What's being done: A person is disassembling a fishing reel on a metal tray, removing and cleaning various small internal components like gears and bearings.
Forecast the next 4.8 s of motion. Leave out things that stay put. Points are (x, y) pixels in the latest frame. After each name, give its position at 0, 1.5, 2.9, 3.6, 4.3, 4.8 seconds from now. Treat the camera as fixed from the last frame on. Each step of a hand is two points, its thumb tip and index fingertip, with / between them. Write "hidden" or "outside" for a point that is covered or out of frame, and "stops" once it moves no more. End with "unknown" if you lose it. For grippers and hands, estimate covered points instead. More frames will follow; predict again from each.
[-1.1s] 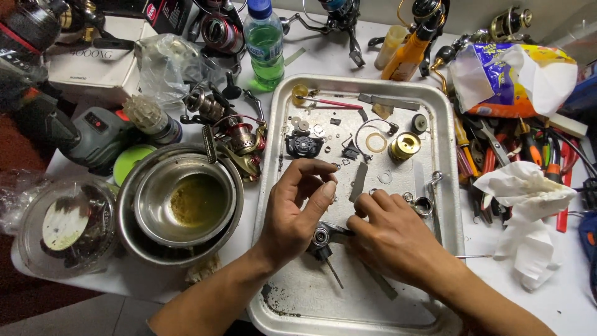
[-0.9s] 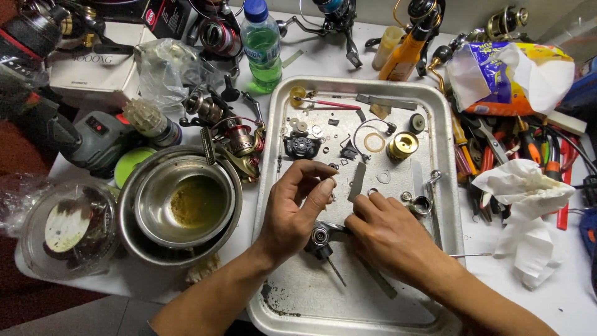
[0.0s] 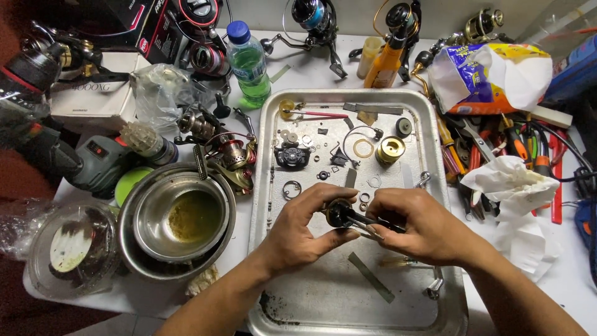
black fishing reel body with shaft: (341, 214) (343, 226) (345, 228) (334, 222) (315, 198) (315, 191)
left hand: (357, 236)/(354, 189) (360, 250)/(356, 224) (359, 251)/(361, 220) (327, 198)/(330, 201) (323, 206)/(324, 175) (327, 206)/(312, 153)
right hand: (368, 228)/(377, 226) (387, 212)/(389, 211) (367, 253)/(372, 235) (371, 210)/(369, 180) (416, 175)/(421, 148) (501, 146)/(512, 120)

